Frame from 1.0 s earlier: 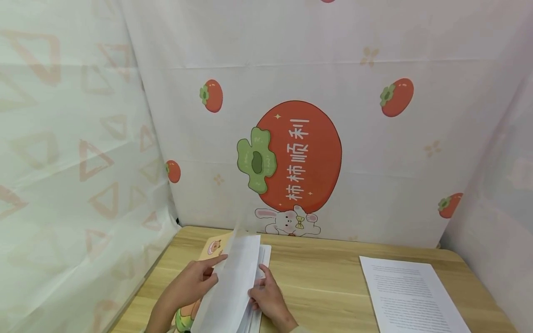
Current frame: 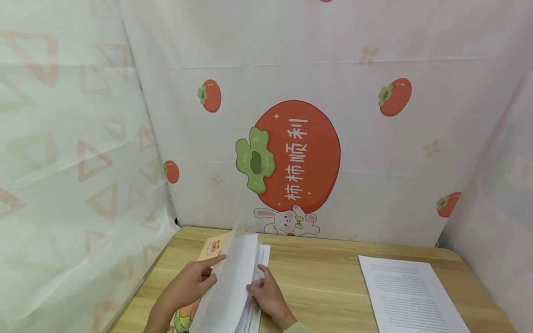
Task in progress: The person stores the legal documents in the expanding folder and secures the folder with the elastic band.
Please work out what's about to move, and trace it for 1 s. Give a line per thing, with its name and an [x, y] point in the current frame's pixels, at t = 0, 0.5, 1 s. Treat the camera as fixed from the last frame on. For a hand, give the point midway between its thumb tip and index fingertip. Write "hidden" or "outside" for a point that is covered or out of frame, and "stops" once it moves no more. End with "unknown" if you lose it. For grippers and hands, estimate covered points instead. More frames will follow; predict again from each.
right hand: [252, 278] [270, 278] [310, 290]

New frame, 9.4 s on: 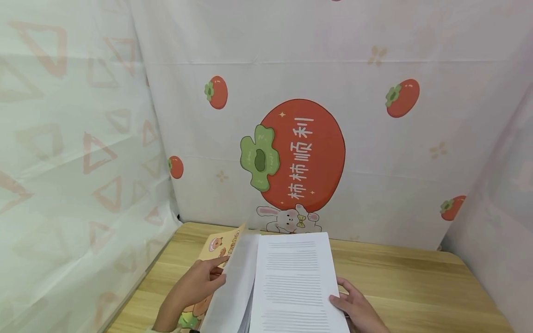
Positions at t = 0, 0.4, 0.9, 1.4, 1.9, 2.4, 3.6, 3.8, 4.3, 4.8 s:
white printed document: [296, 284] [283, 284] [272, 282] [265, 280] [256, 280] [249, 280] [240, 281] stops
left hand: [227, 269] [230, 271] [230, 271] [231, 274] stops
right hand: [329, 290] [316, 287] [306, 279] [297, 275] [286, 276] [276, 275] [259, 274] [257, 276] [262, 276] [262, 278]

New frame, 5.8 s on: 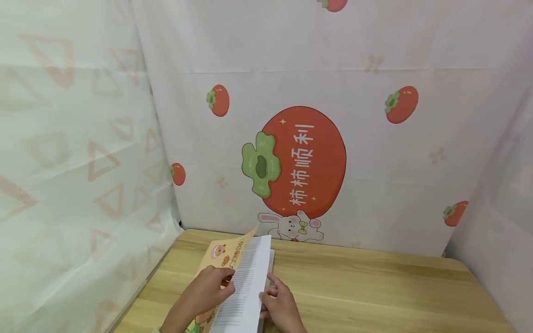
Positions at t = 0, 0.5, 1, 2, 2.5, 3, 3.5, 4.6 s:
left hand: [231, 289] [237, 287] [239, 286] [244, 288] [249, 294] [253, 301] [255, 306] [258, 316]
right hand: [263, 287] [257, 286] [253, 285] [253, 291] [260, 294] [266, 303] [274, 304] [277, 306]

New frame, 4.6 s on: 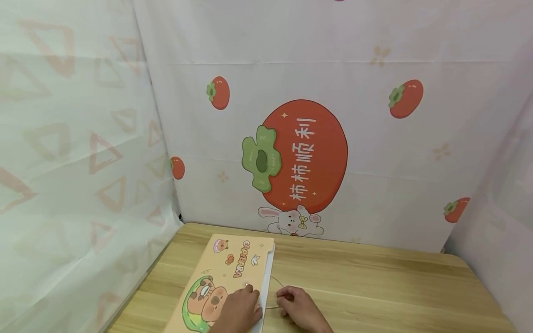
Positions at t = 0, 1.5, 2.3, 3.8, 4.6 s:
left hand: [258, 310] [237, 301] stops
right hand: [276, 300] [281, 298] [276, 292] [254, 290] [251, 291]

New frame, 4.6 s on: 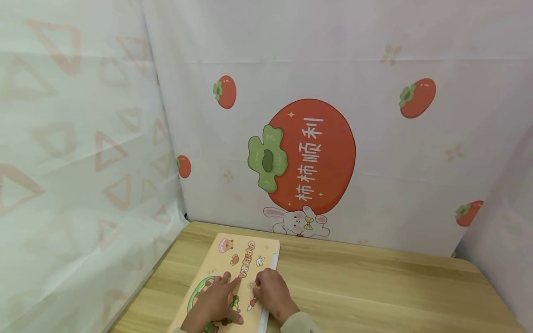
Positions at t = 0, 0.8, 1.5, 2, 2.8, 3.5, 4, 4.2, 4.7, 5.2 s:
right hand: [256, 292] [251, 288] [250, 286] [249, 286] [246, 287] [245, 286] [246, 285] [247, 285] [250, 287] [250, 289]

